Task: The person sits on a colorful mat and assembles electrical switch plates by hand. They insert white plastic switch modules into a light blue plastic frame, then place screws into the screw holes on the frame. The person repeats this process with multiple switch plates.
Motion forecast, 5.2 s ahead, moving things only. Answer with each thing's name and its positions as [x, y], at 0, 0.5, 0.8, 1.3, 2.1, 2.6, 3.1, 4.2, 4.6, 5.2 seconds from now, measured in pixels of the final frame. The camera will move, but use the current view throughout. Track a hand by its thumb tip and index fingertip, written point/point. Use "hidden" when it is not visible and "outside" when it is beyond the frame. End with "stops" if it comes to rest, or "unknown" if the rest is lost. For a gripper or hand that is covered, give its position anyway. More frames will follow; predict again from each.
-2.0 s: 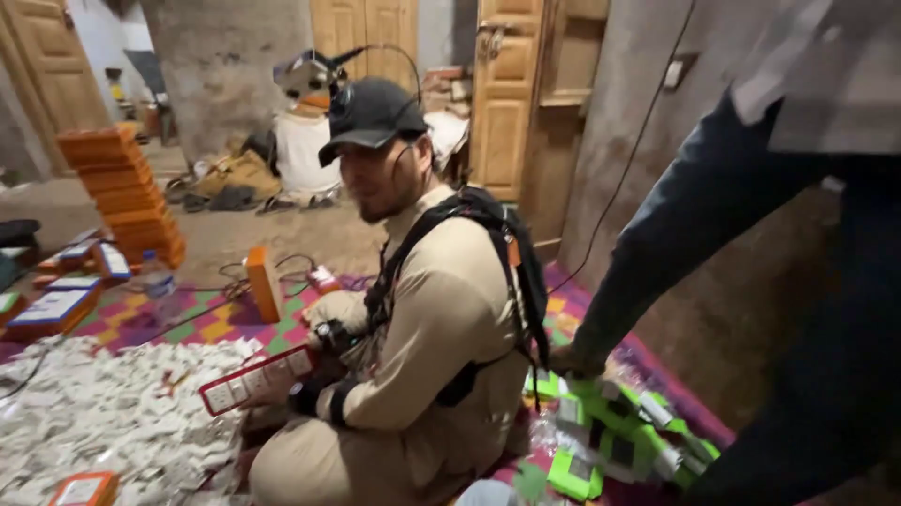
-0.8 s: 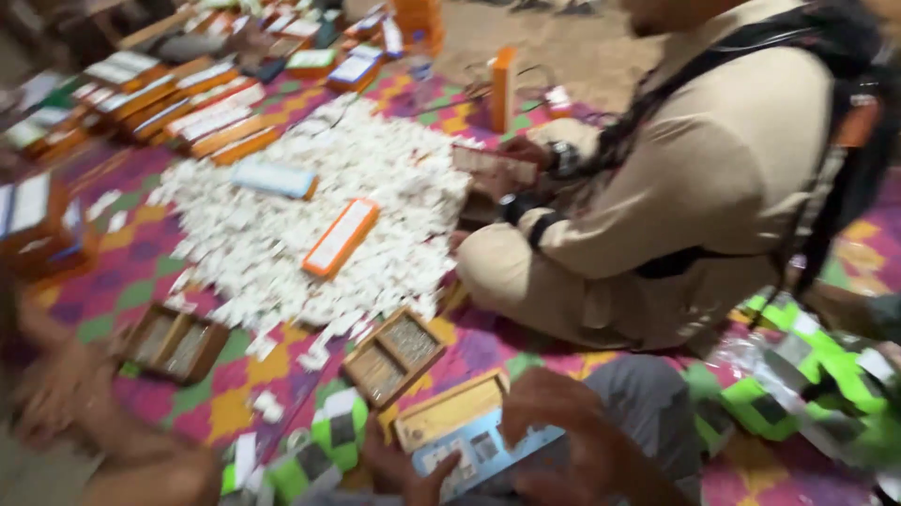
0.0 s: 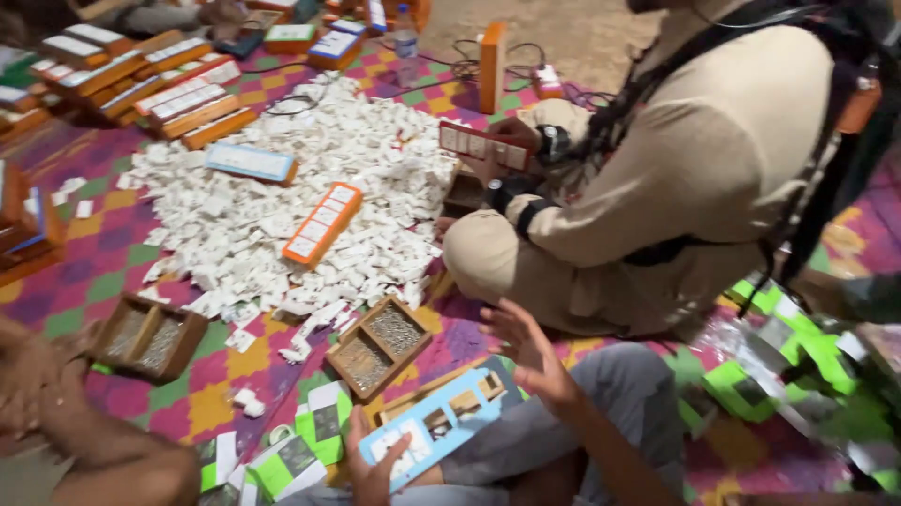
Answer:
light blue switch plate with cream back: [431, 429] [481, 446] [481, 446] [484, 453] [520, 487] [517, 499] [515, 501] outside outside outside
left hand: [411, 433]/[357, 398] [449, 451]/[444, 442] [449, 466]/[432, 446] [462, 469]/[454, 463] [494, 500]/[485, 500] outside outside outside outside outside
right hand: [515, 374]/[502, 305] [489, 494]/[454, 428] [489, 490]/[455, 442] [507, 435]/[495, 433] [408, 377]/[404, 376] [422, 350]/[408, 346] [416, 349]/[421, 343] outside outside outside/[456, 486]

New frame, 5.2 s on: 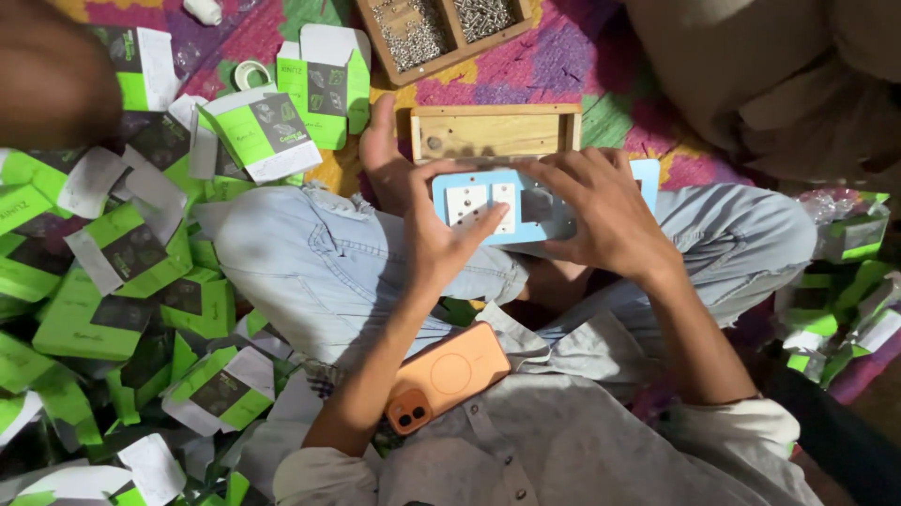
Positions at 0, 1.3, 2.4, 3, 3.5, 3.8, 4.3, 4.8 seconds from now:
light blue switch plate with cream back: [543, 202] [312, 87] [360, 83] [375, 85] [493, 61] [490, 75] [491, 84] [488, 84]
left hand: [503, 209]/[452, 162] [319, 183]/[380, 123] [341, 162]/[386, 105] [352, 150]/[392, 104] [445, 127]/[503, 117] [447, 138]/[501, 125] stops
right hand: [538, 247]/[522, 162] [433, 37]/[400, 29] [432, 36]/[428, 29] [434, 19]/[438, 12] [553, 139]/[557, 119] [531, 155]/[530, 136] [522, 157]/[523, 138] [518, 156]/[526, 140]

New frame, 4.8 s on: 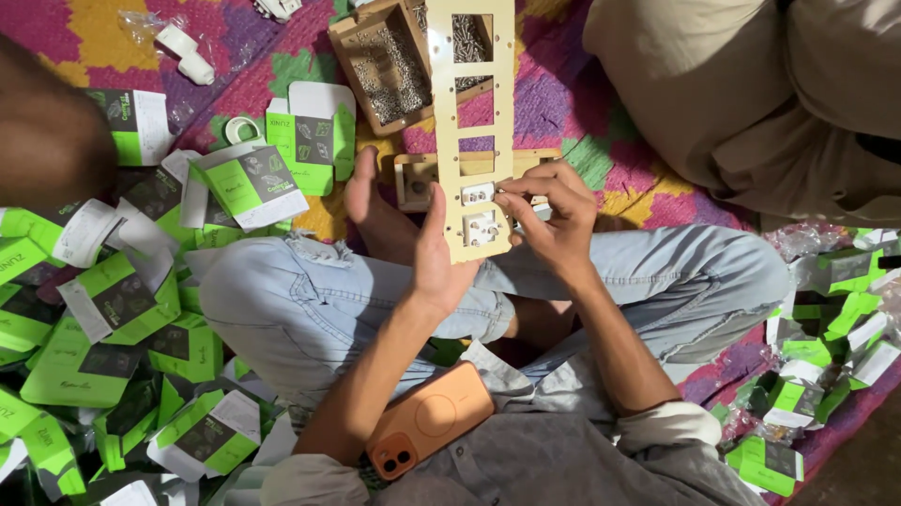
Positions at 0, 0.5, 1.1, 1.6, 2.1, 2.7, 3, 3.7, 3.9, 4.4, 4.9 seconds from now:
light blue switch plate with cream back: [470, 132] [467, 131] [457, 129] [457, 129] [455, 129] [459, 124] [478, 101] [363, 122] [370, 123] [394, 122] [445, 140]
left hand: [431, 188]/[484, 175] [426, 189]/[479, 173] [416, 191]/[468, 172] [412, 187]/[468, 165] [413, 187]/[465, 165] [416, 189]/[472, 168] [483, 206]/[454, 173] [413, 170]/[387, 150] [421, 175]/[392, 154] [436, 180]/[410, 160] [466, 180]/[446, 158]
right hand: [501, 198]/[508, 183] [499, 202]/[504, 187] [489, 224]/[498, 194] [490, 229]/[500, 193] [488, 236]/[505, 203] [488, 230]/[502, 188] [501, 225]/[505, 165] [462, 73]/[457, 42] [470, 58]/[466, 55] [464, 58]/[467, 47] [527, 186]/[515, 184]

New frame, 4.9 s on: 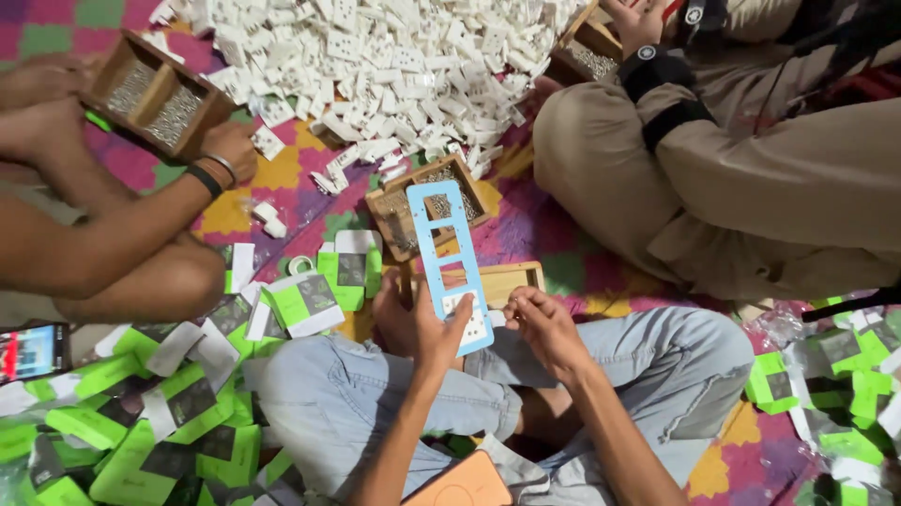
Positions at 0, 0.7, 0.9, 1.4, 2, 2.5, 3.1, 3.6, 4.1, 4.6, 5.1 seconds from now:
light blue switch plate with cream back: [450, 267] [454, 262] [454, 263] [454, 263] [462, 260] [472, 262] [449, 254] [471, 312] [289, 274] [380, 303] [395, 301]
small metal screw: [510, 309] [523, 306] [519, 307] [506, 310] [488, 314] hidden hidden hidden hidden hidden hidden
left hand: [470, 296]/[453, 281] [478, 302]/[460, 287] [478, 303]/[461, 288] [477, 304]/[460, 289] [481, 308]/[460, 286] [484, 309]/[472, 291] [496, 318]/[428, 266] [519, 365]/[517, 298] [254, 311]/[320, 250] [321, 304]/[385, 263] [343, 294]/[406, 261]
right hand: [520, 297]/[511, 297] [542, 300]/[543, 303] [573, 293]/[576, 283] [547, 295]/[545, 292] [497, 310]/[495, 303] [489, 311]/[501, 296] [507, 303]/[498, 292] [536, 291]/[527, 289] [469, 230]/[467, 227] [413, 239]/[403, 240] [408, 241]/[401, 232]

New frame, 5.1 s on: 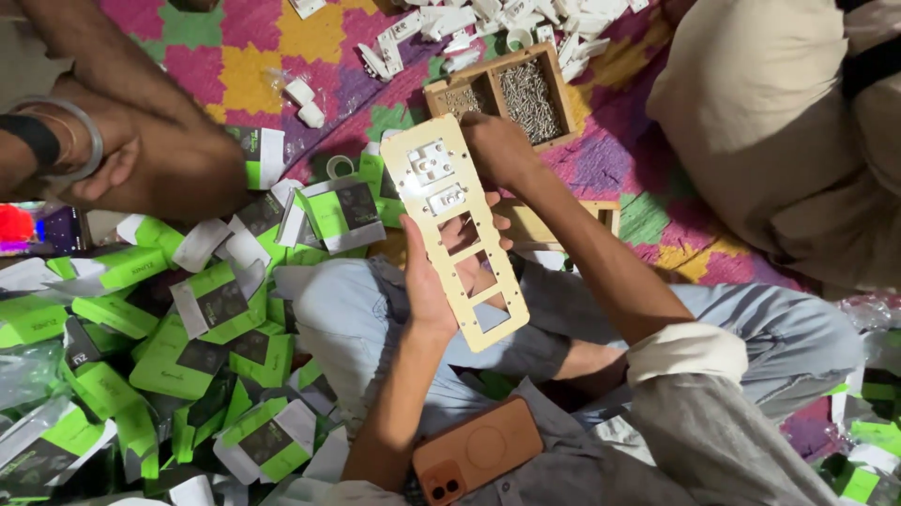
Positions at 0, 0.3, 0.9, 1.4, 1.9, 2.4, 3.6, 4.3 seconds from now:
light blue switch plate with cream back: [455, 232] [459, 232] [507, 249] [517, 266] [519, 269] [516, 265] [511, 267] [501, 254]
small metal nut: hidden hidden [548, 203] [548, 227] [544, 234] hidden hidden hidden
left hand: [398, 216]/[473, 185] [403, 216]/[477, 187] [468, 220]/[521, 207] [485, 234]/[533, 228] [486, 239]/[537, 241] [476, 234]/[531, 230] [473, 236]/[530, 235] [474, 240]/[506, 230]
right hand: [464, 149]/[458, 136] [470, 152]/[471, 140] [559, 202]/[561, 201] [557, 241]/[555, 227] [550, 244]/[553, 230] [538, 268]/[550, 229] [535, 270]/[551, 254] [544, 295]/[553, 229]

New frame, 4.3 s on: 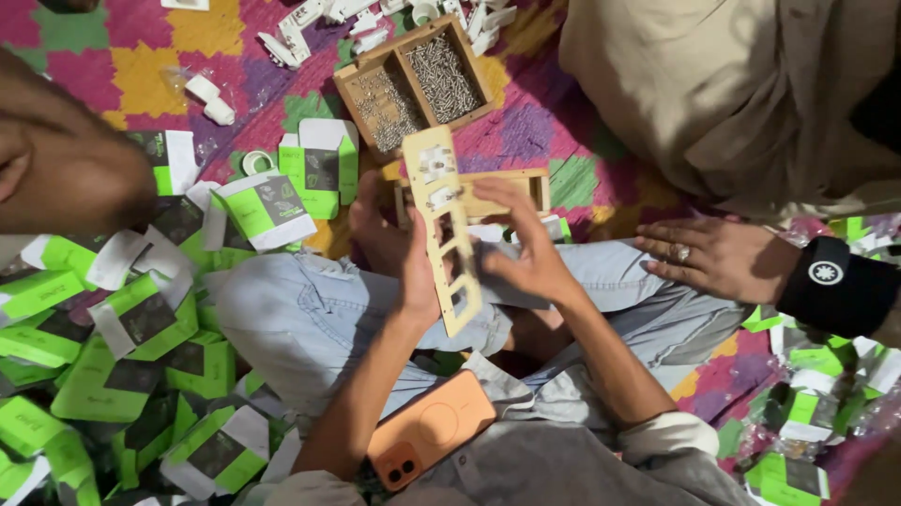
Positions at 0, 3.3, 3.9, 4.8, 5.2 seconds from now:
light blue switch plate with cream back: [442, 229] [453, 185] [409, 166] [478, 205] [476, 205]
left hand: [411, 218]/[445, 205] [420, 221]/[378, 185] [384, 206]/[362, 191] [387, 199]/[390, 183] [387, 199]/[388, 183]

